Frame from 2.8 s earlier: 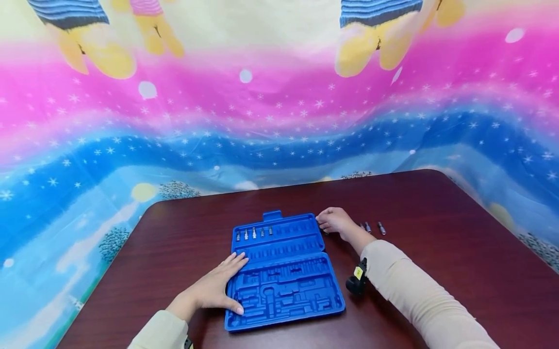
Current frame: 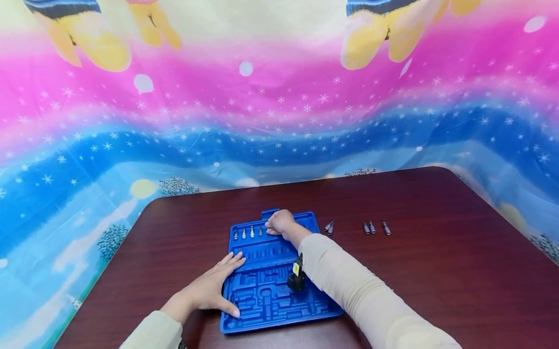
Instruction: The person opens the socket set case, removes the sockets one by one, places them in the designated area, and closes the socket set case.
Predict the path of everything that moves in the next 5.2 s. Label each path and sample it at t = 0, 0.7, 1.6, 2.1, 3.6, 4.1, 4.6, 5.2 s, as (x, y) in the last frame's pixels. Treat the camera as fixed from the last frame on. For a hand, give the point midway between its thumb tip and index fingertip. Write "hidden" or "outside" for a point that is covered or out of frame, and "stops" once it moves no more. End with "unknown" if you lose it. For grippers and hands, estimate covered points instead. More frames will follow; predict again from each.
small metal bit socket: (268, 229) (285, 218) (338, 223) (341, 228) stops
right hand: (269, 224) (286, 212) (341, 216) (344, 223) (342, 223) (335, 220) (313, 223) (280, 225)

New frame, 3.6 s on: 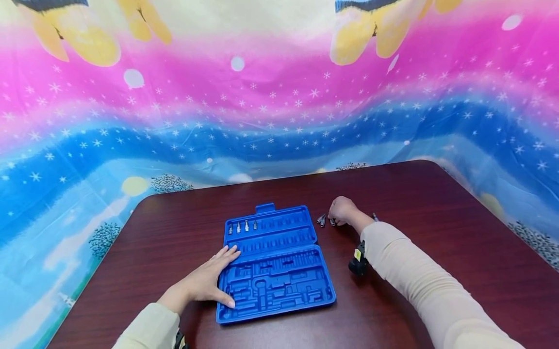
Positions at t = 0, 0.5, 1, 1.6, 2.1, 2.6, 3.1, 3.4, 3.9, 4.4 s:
right hand: (334, 216) (327, 213) (305, 216) (274, 219) (259, 218) (255, 220) stops

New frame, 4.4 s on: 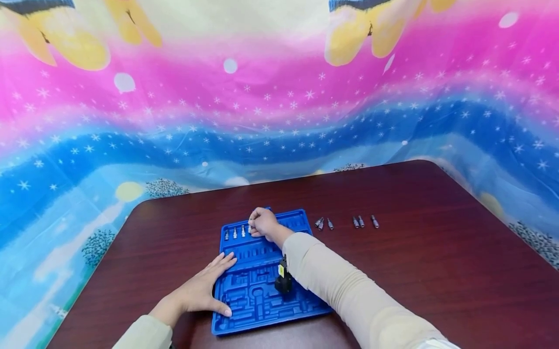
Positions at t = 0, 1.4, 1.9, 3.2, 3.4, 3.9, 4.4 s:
small metal bit socket: (250, 229) (278, 223) (298, 221) (339, 221) stops
right hand: (251, 222) (280, 215) (301, 213) (342, 215) stops

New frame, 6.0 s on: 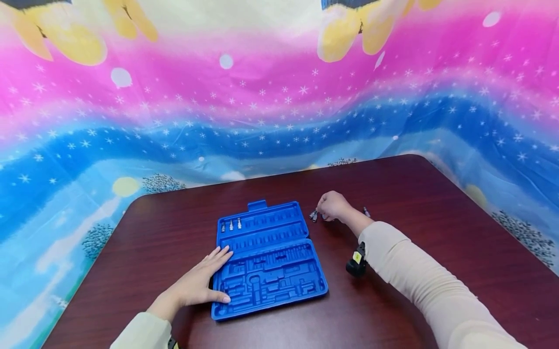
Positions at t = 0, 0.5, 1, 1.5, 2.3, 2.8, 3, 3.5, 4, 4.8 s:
small metal bit socket: (239, 224) (239, 224) (239, 224) (239, 224) (240, 225) (239, 224) (240, 222) (247, 217) (274, 210) (319, 204)
right hand: (321, 210) (288, 214) (258, 217) (246, 217) (241, 223) (240, 222) (239, 220) (248, 211) (275, 204) (322, 197)

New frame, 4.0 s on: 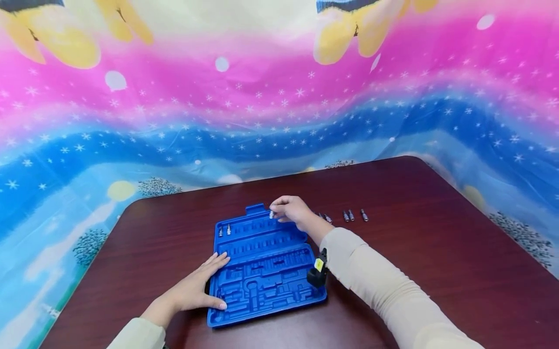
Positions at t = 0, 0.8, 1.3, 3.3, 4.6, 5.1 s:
small metal bit socket: (272, 213) (317, 207) (335, 211) (336, 217) hidden (334, 218)
right hand: (273, 207) (320, 199) (337, 205) (340, 211) (295, 217) (261, 223)

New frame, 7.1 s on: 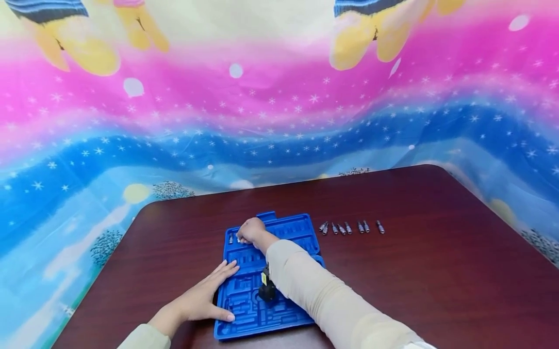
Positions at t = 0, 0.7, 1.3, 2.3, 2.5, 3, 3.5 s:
small metal bit socket: (239, 238) (237, 235) (243, 232) (325, 222) (346, 222) (387, 222) (392, 227)
right hand: (239, 235) (238, 232) (245, 225) (326, 215) (347, 215) (389, 215) (393, 220)

